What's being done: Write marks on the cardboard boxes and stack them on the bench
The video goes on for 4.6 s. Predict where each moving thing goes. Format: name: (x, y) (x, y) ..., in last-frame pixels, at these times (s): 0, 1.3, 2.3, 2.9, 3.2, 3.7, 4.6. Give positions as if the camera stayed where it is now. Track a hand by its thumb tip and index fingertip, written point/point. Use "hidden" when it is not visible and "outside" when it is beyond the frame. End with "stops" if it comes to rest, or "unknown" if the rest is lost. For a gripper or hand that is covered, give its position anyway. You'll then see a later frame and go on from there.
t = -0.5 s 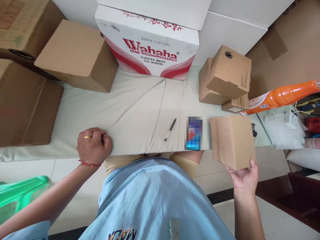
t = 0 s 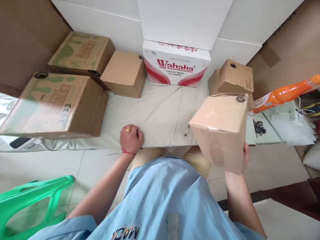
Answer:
plain taped cardboard box: (222, 131) (161, 122) (171, 124) (172, 113) (168, 117) (159, 113) (174, 112)
black smartphone: hidden (209, 128) (218, 128) stops
left hand: (139, 132)/(140, 131) (142, 136)/(139, 127) (149, 144)/(151, 136) (152, 132)/(152, 119) (139, 128)/(145, 123) (136, 121)/(141, 121) (151, 134)/(148, 122)
right hand: (245, 143)/(238, 138) (201, 135)/(217, 130) (198, 123)/(192, 123) (196, 125)/(194, 125) (193, 126)/(189, 121) (185, 144)/(181, 122) (201, 125)/(198, 122)

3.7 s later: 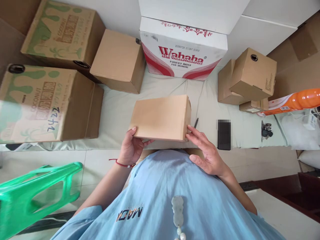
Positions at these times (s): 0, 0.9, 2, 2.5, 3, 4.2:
plain taped cardboard box: (161, 119) (178, 117) (178, 122) (169, 126) (171, 122) (169, 131)
left hand: (136, 126)/(142, 123) (153, 140)/(149, 126) (127, 134)/(139, 121) (142, 135)/(136, 127) (141, 134)/(135, 131) (159, 157)/(157, 147)
right hand: (189, 158)/(187, 135) (207, 133)/(204, 128) (202, 139)/(204, 126) (200, 145)/(199, 133) (208, 132)/(202, 121) (198, 133)/(192, 127)

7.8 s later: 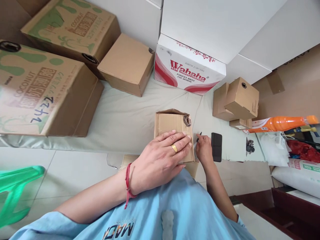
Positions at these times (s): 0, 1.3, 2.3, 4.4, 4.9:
plain taped cardboard box: (174, 132) (180, 131) (168, 124) (109, 135) (95, 105)
black and clear pen: (198, 139) (207, 142) stops
black smartphone: (217, 147) (219, 148) hidden (223, 147) (225, 145)
left hand: (187, 162)/(192, 147) (196, 164)/(192, 154) (181, 153)/(192, 151) (103, 159)/(99, 153) (95, 131)/(92, 131)
right hand: (199, 142)/(195, 135) (209, 152)/(216, 148) (185, 158)/(213, 138) (217, 146)/(226, 142) (215, 146)/(218, 142)

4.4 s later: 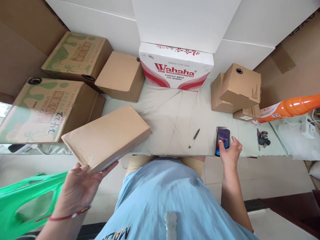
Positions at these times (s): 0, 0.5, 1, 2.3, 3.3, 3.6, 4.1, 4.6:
plain taped cardboard box: (106, 139) (96, 114) (113, 106) stops
flat cardboard box with round black logo: (241, 86) (241, 86) (241, 86) (241, 90) (183, 113) (183, 113) (183, 113) (167, 130)
left hand: (96, 158)/(97, 154) (94, 136)/(94, 137) (121, 123)/(119, 129) (144, 137)/(142, 142) (145, 135)/(141, 143) (144, 135)/(142, 142) (140, 133)/(143, 134) (155, 138)/(149, 126)
right hand: (220, 141)/(231, 136) (216, 142)/(220, 137) (216, 140)/(215, 138) (259, 102)/(251, 105) (206, 123)/(208, 122) (203, 120)/(207, 117) (194, 119)/(195, 115) (182, 143)/(184, 145)

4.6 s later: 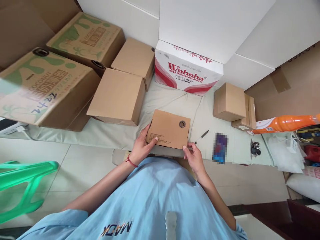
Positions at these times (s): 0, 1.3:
left hand: (158, 137)/(152, 123) (157, 136)/(146, 134)
right hand: (184, 144)/(185, 146) (193, 134)/(194, 130)

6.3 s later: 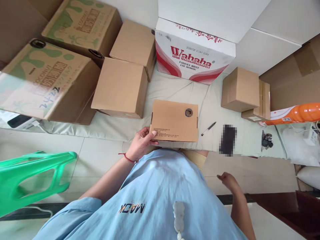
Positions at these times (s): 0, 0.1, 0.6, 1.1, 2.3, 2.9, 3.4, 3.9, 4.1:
flat cardboard box with round black logo: (174, 121) (173, 122) (169, 128) (169, 128) (170, 125) stops
black and clear pen: (209, 129) (209, 129) (205, 129) (219, 125) (175, 116) (173, 119) (172, 118) (174, 119) (176, 120)
left hand: (157, 131)/(157, 131) (156, 131)/(156, 132) (147, 135)/(145, 133) (172, 151)/(179, 138) (176, 145)/(181, 134) stops

